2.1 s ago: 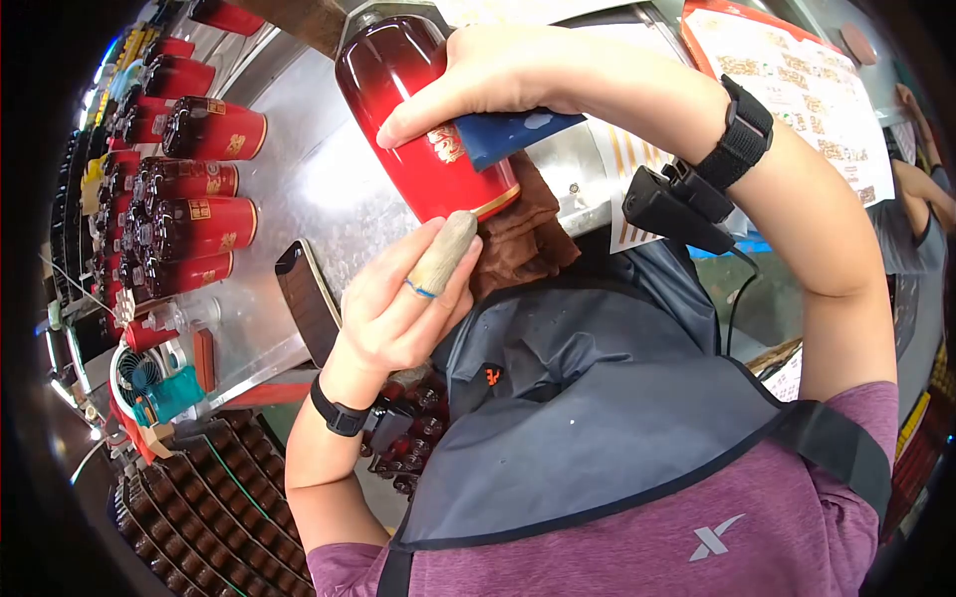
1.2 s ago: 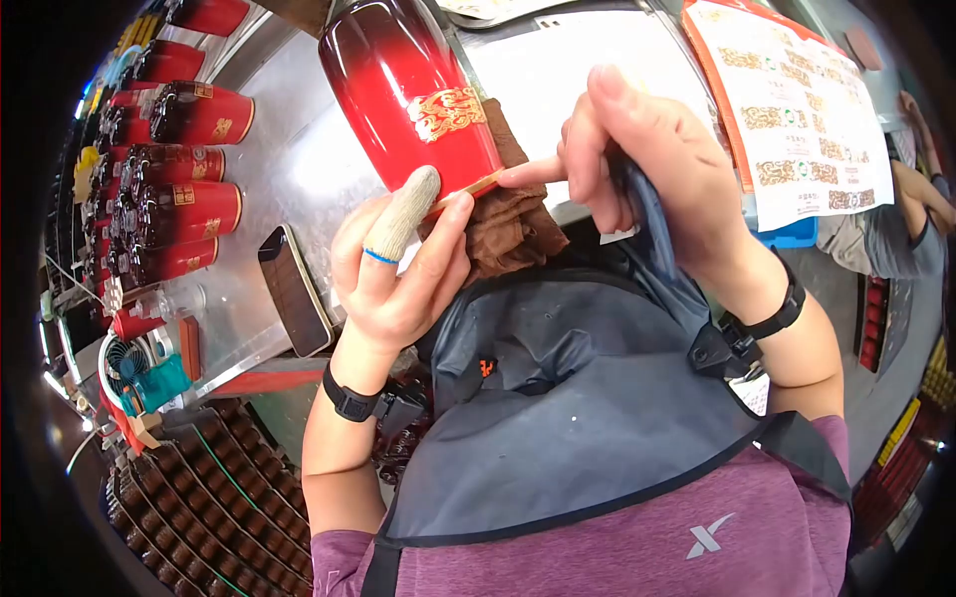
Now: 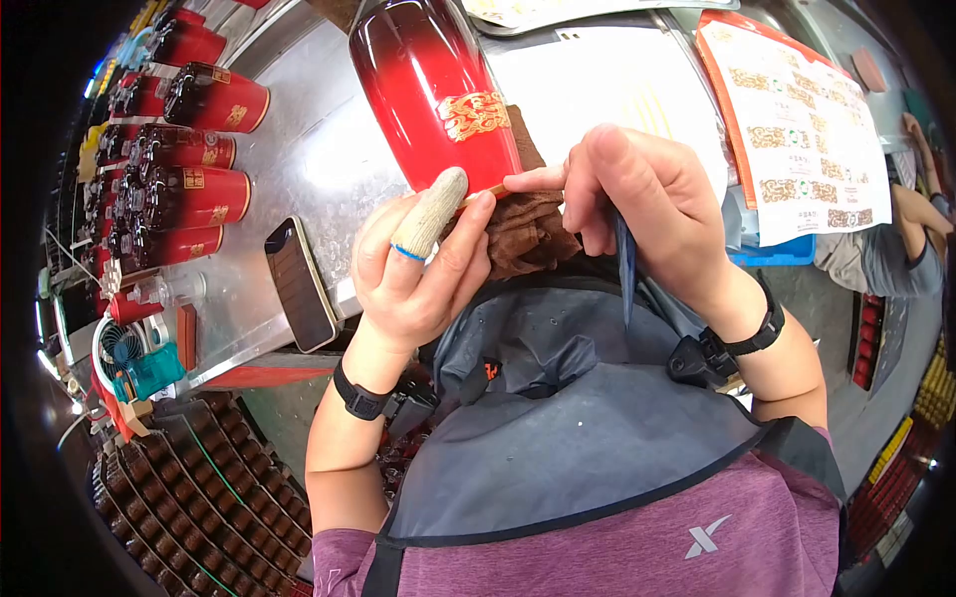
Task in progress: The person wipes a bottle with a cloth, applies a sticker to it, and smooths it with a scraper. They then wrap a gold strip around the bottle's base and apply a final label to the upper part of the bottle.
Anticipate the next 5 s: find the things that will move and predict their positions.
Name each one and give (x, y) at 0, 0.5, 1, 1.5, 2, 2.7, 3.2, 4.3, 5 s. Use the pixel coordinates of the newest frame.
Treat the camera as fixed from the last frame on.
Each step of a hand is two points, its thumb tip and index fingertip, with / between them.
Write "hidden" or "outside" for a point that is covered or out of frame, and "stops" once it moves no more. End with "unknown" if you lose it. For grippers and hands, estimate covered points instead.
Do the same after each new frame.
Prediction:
blue plastic scraper: (626, 266) (629, 251) (641, 224) (613, 188) (575, 182) (579, 187) (576, 188) (587, 191) (594, 176)
right hand: (600, 147)/(574, 225) (629, 108)/(583, 218) (635, 86)/(600, 198) (602, 97)/(575, 157) (563, 187)/(554, 152) (563, 193)/(547, 157) (563, 188)/(551, 158) (570, 193)/(558, 164) (580, 171)/(563, 135)

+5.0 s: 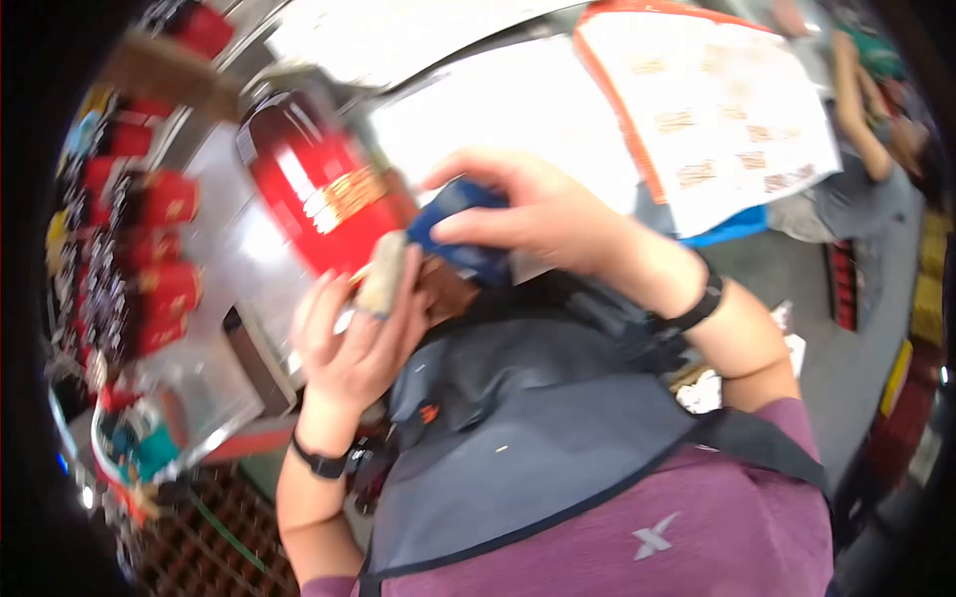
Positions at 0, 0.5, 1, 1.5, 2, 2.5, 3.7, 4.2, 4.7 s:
red and black gradient bottle: (317, 187) (318, 180) (312, 186) (325, 198) (330, 197) (329, 199) (324, 199) (297, 194) (282, 206)
blue plastic scraper: (463, 228) (803, 197) (716, 11) outside outside outside hidden outside (347, 157)
square gold character decal: hidden outside outside outside outside outside hidden outside (259, 184)
left hand: (398, 299)/(408, 265) (382, 310)/(382, 274) (371, 322)/(337, 285) (394, 334)/(305, 278) (395, 332)/(312, 276) (393, 333)/(307, 276) (393, 328)/(300, 271) (378, 265)/(252, 184) (342, 269)/(244, 186)
right hand: (445, 229)/(428, 195) (808, 141)/(793, 175) outside outside outside outside (648, 6)/(663, 10) outside (280, 153)/(295, 136)

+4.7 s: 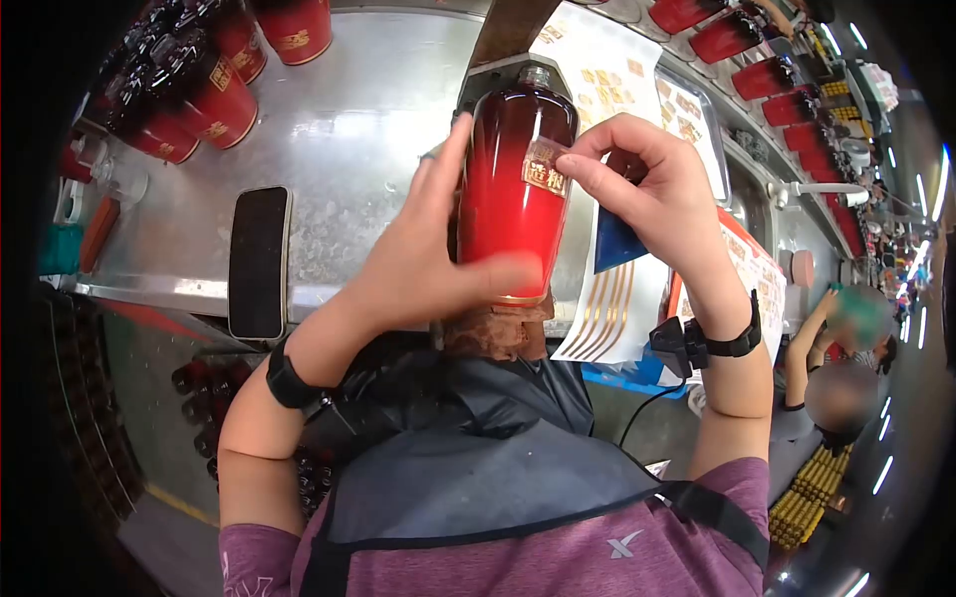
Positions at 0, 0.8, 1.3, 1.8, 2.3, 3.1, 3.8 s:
blue plastic scraper: (617, 233) (595, 254) (606, 219) (600, 232) (601, 240) (598, 245) (594, 247)
square gold character decal: (545, 173) (537, 163) (564, 125) (567, 119) (565, 118) (546, 167) (544, 163)
left hand: (533, 290)/(475, 130) (523, 120)/(496, 95) (514, 128)/(498, 93) (506, 115)/(497, 92) (536, 138)/(490, 87) (537, 146)/(500, 84) (528, 154)/(492, 90)
right hand: (569, 168)/(577, 165) (553, 173)/(565, 135) (566, 141)/(566, 98) (571, 154)/(579, 109) (576, 150)/(569, 127) (564, 160)/(565, 130) (553, 168)/(563, 129)

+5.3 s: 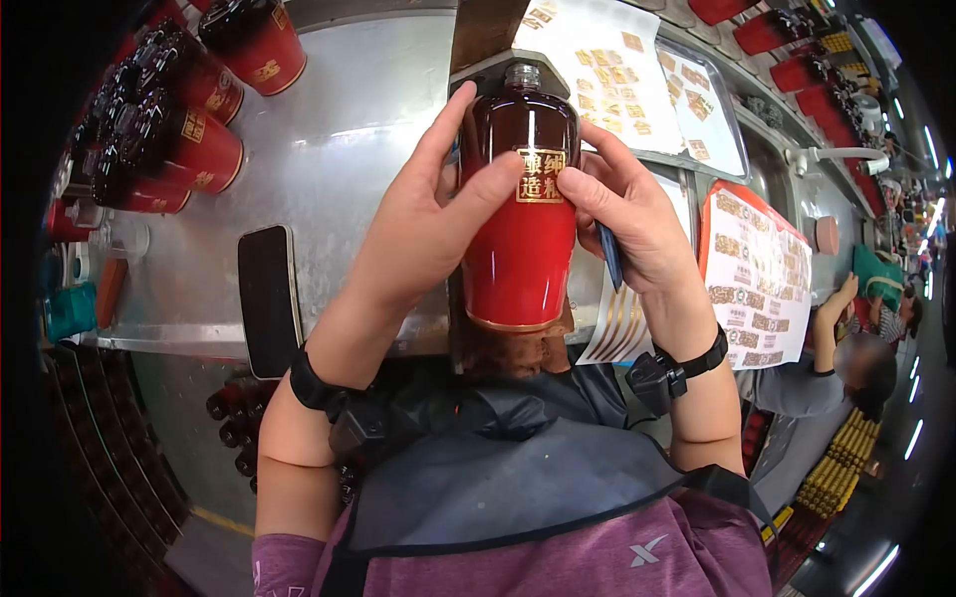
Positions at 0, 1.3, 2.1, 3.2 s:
blue plastic scraper: (609, 255) (604, 254) (606, 257) (651, 180)
left hand: (508, 158)/(472, 102) (517, 153)/(482, 95) (529, 190)/(467, 96) (532, 198)/(465, 112)
right hand: (562, 175)/(561, 128) (553, 170)/(559, 126) (550, 179)/(557, 120) (670, 82)/(602, 102)

